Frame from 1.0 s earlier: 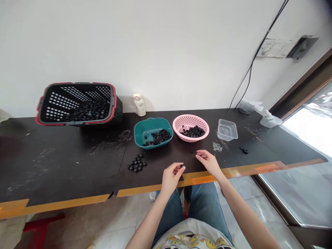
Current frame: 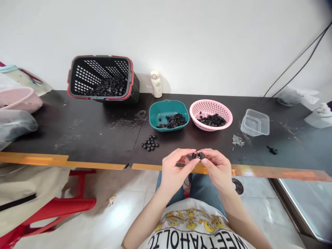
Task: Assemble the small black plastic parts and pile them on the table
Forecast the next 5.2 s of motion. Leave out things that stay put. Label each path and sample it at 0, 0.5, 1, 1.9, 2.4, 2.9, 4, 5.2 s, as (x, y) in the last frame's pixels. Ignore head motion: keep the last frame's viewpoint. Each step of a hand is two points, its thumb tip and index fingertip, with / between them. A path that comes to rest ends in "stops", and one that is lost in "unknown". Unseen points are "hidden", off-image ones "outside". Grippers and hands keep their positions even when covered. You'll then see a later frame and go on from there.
small black plastic wheel with axle: (195, 156) (206, 159) (207, 156) (207, 161) (207, 165) (202, 169) (198, 180) hidden
small black plastic wheel: (201, 156) (210, 159) (209, 155) (210, 161) (209, 165) (204, 168) (199, 180) hidden
left hand: (197, 160)/(195, 152) (209, 163)/(205, 159) (206, 160)/(207, 159) (209, 166)/(211, 155) (207, 170)/(211, 160) (203, 173)/(207, 163) (207, 188)/(217, 165) (143, 182)/(147, 179)
right hand: (202, 160)/(202, 155) (212, 162)/(211, 155) (211, 160)/(209, 152) (213, 163)/(213, 158) (212, 169)/(212, 162) (206, 170)/(208, 168) (201, 183)/(222, 188) (167, 142)/(164, 136)

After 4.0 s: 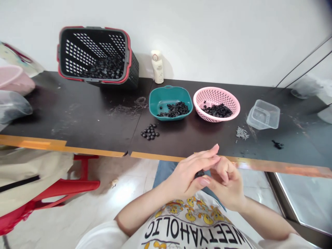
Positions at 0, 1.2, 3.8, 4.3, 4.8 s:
bunch of assembled black wheels: (150, 132) (150, 132) (143, 177) (130, 183) hidden
left hand: (211, 184)/(223, 159) (141, 171)/(146, 168) unknown
right hand: (202, 176)/(225, 182) (167, 132)/(164, 125) (140, 180)/(137, 177) (126, 195)/(117, 191) (99, 54)/(103, 51)

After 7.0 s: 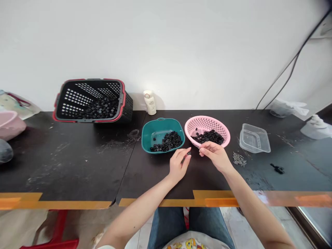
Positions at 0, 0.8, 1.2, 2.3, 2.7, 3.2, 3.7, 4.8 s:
thin metal axle pin: hidden (188, 148) (189, 151) (190, 154) (189, 152) (191, 155) (191, 156) (189, 154)
left hand: (189, 157)/(191, 149) (186, 151)/(187, 148) (186, 151)/(189, 150) (188, 151)/(191, 160) (186, 150)/(189, 157) (189, 153)/(189, 158) (189, 154)/(189, 159) (187, 155)/(187, 156)
right hand: (201, 150)/(200, 149) (193, 151)/(195, 148) (193, 154)/(192, 153) (192, 154)/(191, 152) (199, 143)/(198, 139) (192, 124)/(192, 121) unknown

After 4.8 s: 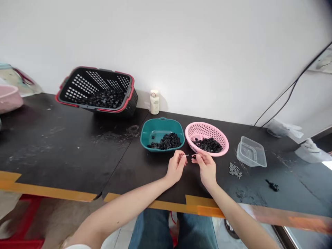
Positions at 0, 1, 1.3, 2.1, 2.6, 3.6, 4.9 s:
left hand: (185, 156)/(185, 158) (191, 160)/(190, 157) (191, 160)/(189, 158) (192, 160)/(189, 156) (193, 162)/(188, 157) (194, 162)/(193, 155) (193, 162)/(191, 157)

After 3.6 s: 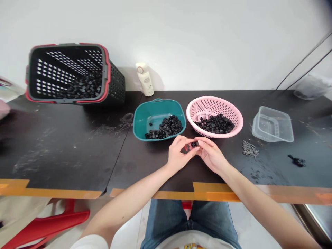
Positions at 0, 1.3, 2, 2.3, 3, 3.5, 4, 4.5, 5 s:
right hand: (199, 142)/(196, 139) (198, 146)/(197, 145) (198, 147)/(198, 145) (197, 145)/(198, 144) (201, 144)/(201, 142) (199, 145)/(200, 144) (199, 144)/(200, 145) (198, 144)/(199, 144) (199, 145)/(201, 146)

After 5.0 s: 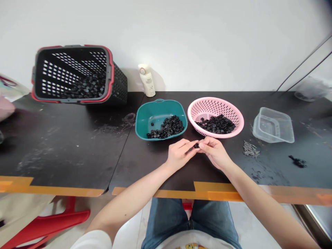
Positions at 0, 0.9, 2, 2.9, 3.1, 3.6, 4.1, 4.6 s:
right hand: (200, 145)/(202, 146) (200, 146)/(203, 147) (201, 146)/(205, 146) (199, 147)/(197, 152) (200, 147)/(197, 152) (202, 147)/(197, 153) (200, 147)/(197, 153) (200, 143)/(194, 147)

